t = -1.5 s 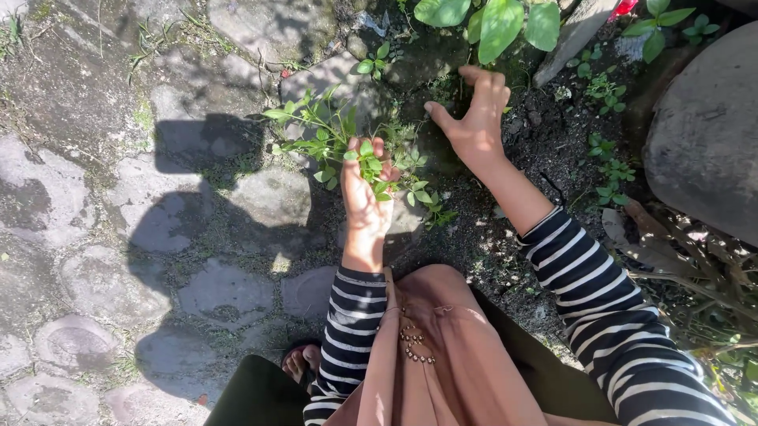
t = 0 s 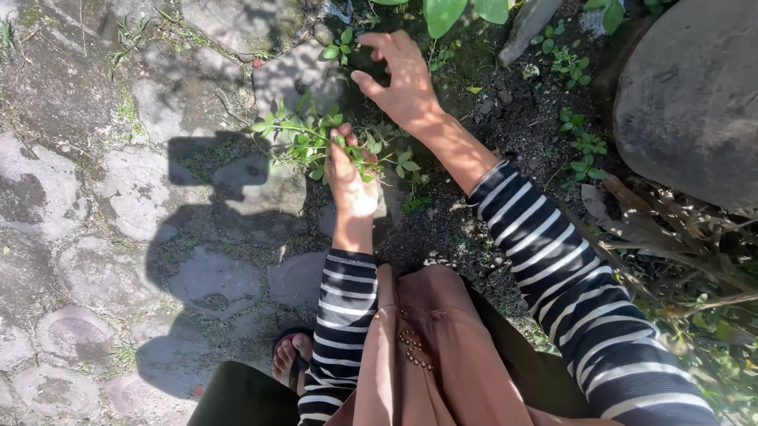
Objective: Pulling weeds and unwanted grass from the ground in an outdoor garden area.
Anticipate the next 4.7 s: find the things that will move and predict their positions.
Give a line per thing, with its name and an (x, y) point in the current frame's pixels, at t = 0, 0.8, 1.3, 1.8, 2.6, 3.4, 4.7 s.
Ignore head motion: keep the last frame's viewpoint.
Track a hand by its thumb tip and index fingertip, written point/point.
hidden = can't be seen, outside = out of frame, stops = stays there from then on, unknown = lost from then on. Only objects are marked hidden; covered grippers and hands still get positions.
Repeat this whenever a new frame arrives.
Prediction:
bunch of leafy green weeds: (332, 144) (333, 131) (346, 98) (345, 91) (398, 112) (465, 107) (429, 110)
left hand: (331, 134)/(349, 128) (336, 121)/(354, 114) (355, 91)/(374, 86) (362, 86)/(379, 81) (411, 108)/(423, 123) (488, 107)/(490, 127) (445, 110)/(455, 127)
right hand: (355, 84)/(358, 56) (391, 25)/(394, 22) (362, 19)/(363, 7) (384, 37)/(384, 37) (455, 108)/(448, 98) (550, 74)/(576, 47) (497, 69)/(503, 67)

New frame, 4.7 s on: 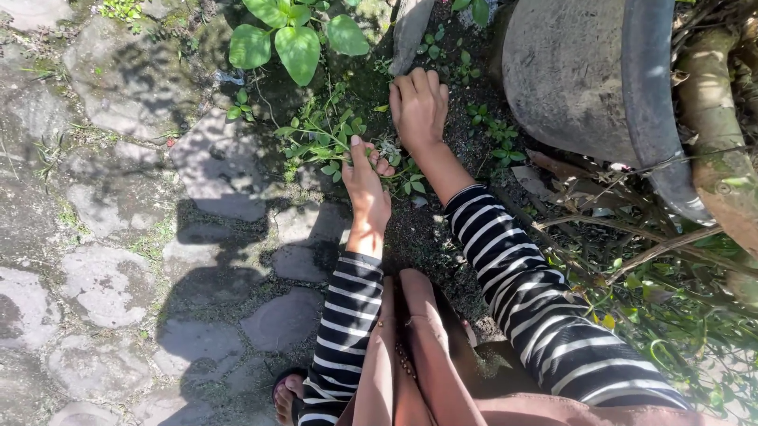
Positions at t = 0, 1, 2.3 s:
bunch of leafy green weeds: (339, 143) (298, 163) (264, 200)
left hand: (352, 140)/(369, 151) (310, 153)/(330, 149) (290, 201)/(314, 196)
right hand: (392, 88)/(397, 84) (342, 104)/(331, 91) (303, 227)/(297, 211)

